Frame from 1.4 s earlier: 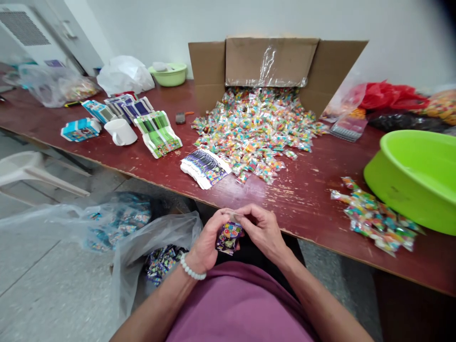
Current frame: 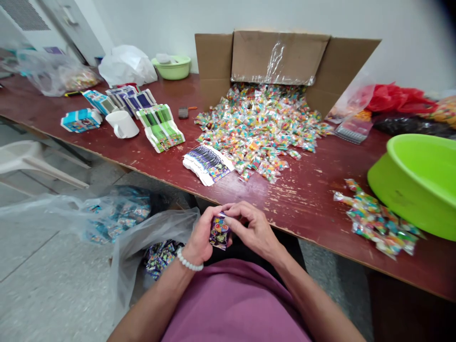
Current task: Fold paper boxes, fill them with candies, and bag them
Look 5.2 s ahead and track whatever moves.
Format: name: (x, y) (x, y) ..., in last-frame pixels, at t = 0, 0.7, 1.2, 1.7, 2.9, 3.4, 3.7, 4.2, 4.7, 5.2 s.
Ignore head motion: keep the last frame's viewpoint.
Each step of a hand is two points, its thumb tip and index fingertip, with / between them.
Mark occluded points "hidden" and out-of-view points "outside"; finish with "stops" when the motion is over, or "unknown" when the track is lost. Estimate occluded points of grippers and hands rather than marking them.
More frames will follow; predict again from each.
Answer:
purple patterned paper box: (219, 232) (195, 234) hidden hidden hidden hidden hidden hidden hidden hidden
purple patterned paper box: (219, 170) (219, 170) (219, 170) (218, 171) (232, 208) (230, 217) (227, 222) (224, 227) (223, 228) (222, 245)
left hand: (223, 207)/(235, 205) (193, 216)/(198, 213) (218, 179)/(206, 170) (214, 175)/(206, 178) (245, 217)/(240, 214) (233, 211)/(226, 197) (232, 209)/(227, 201) (222, 200)/(237, 211) (222, 201)/(236, 206) (226, 240)/(224, 235)
right hand: (226, 220)/(226, 221) (201, 252)/(198, 211) (235, 200)/(232, 192) (237, 191)/(237, 183) (237, 198)/(231, 196) (238, 199)/(236, 199) (235, 206)/(235, 197) (230, 208)/(229, 208) (231, 217)/(226, 220) (243, 181)/(240, 176)

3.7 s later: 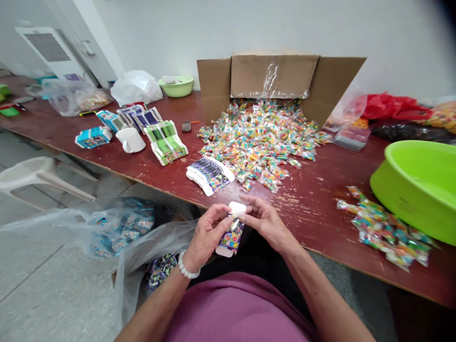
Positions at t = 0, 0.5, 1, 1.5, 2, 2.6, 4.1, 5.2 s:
purple patterned paper box: (231, 233) (227, 237) (227, 239) (226, 256) (219, 241) (228, 245) (221, 243) hidden
left hand: (235, 219)/(230, 211) (225, 210)/(241, 221) (225, 212)/(239, 216) (230, 251)/(228, 246) (220, 250)/(223, 239) (234, 244)/(237, 232) (222, 218)/(231, 216) (207, 191)/(199, 182)
right hand: (238, 216)/(238, 207) (233, 218)/(232, 218) (234, 227)/(230, 231) (245, 190)/(242, 185) (244, 207)/(245, 206) (234, 223)/(232, 225) (219, 258)/(219, 228) (235, 212)/(234, 205)

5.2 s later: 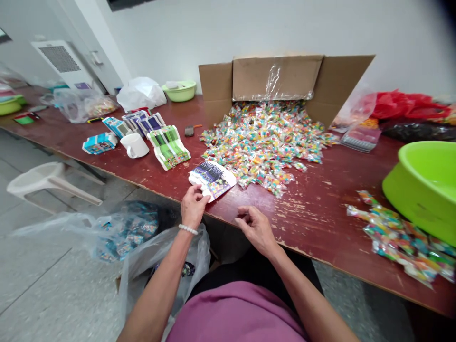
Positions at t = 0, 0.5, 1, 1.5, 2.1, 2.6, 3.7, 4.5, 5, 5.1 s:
purple patterned paper box: (219, 186) (220, 188) (229, 241) (232, 233) (235, 231) (231, 251) (230, 254) (214, 271) (238, 241) (236, 246)
wrapped colorful candy: hidden hidden hidden hidden hidden hidden hidden (282, 178) (248, 224) hidden
left hand: (209, 196)/(202, 187) (206, 194)/(205, 195) (235, 262)/(245, 253) (251, 247)/(247, 246) (242, 233)/(227, 206) (234, 233)/(227, 220) (231, 222)/(238, 219) (209, 278)/(214, 269) (245, 245)/(247, 235) (243, 233)/(247, 233)
right hand: (238, 218)/(237, 211) (239, 212)/(242, 203) (234, 226)/(228, 218) (231, 226)/(228, 229) (240, 221)/(243, 207) (239, 226)/(238, 227) (235, 232)/(231, 229) (280, 179)/(278, 182) (253, 222)/(252, 224) (249, 226)/(247, 229)

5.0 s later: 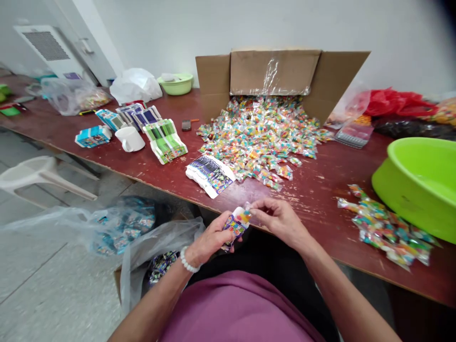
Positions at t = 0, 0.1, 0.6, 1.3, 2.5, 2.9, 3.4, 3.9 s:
purple patterned paper box: (234, 231) (232, 234) (229, 238) (226, 238) hidden hidden hidden hidden
purple patterned paper box: (220, 181) (220, 181) (220, 181) (220, 181) (217, 182) (217, 184) (223, 216) (221, 214)
left hand: (240, 235)/(242, 226) (239, 223)/(243, 224) (228, 213)/(239, 223) (224, 210)/(241, 220) (209, 190)/(203, 181) (206, 188)/(203, 187) (223, 223)/(233, 219) (241, 226)/(238, 221)
right hand: (248, 212)/(247, 215) (245, 216)/(242, 220) (234, 221)/(232, 219) (233, 220)/(232, 225) (239, 191)/(239, 187) (240, 186)/(241, 184) (232, 199)/(229, 201) (222, 209)/(218, 207)

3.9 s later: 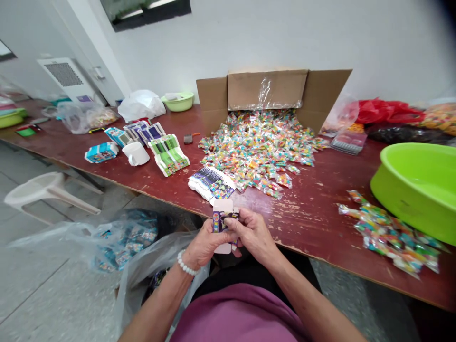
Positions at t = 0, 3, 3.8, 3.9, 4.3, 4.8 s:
purple patterned paper box: (224, 224) (225, 241) (208, 268) (206, 271) (222, 227) (230, 231)
wrapped colorful candy: hidden hidden (265, 193) (265, 190) (253, 196) (235, 210)
left hand: (244, 236)/(241, 231) (227, 232)/(234, 220) unknown
right hand: (225, 219)/(221, 218) (227, 224)/(227, 229) (271, 198)/(272, 196) (274, 193)/(274, 193) (252, 192)/(253, 198) (242, 203)/(241, 201)

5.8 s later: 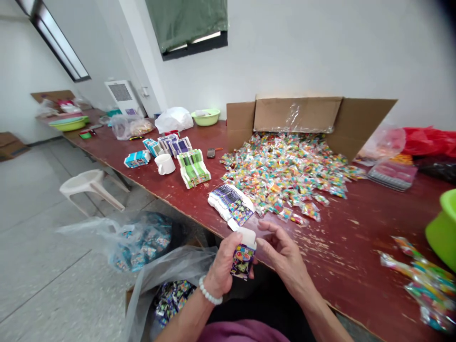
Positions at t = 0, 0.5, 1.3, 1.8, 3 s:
purple patterned paper box: (244, 257) (241, 262) (242, 265) (238, 267) hidden
left hand: (242, 233)/(254, 242) (241, 235)/(247, 236) (244, 240)/(251, 239) (241, 240)/(254, 238) (191, 268)/(188, 262)
right hand: (258, 240)/(256, 232) (251, 247)/(243, 246) (248, 250)/(248, 251) (243, 256)/(244, 255) (233, 229)/(246, 204)

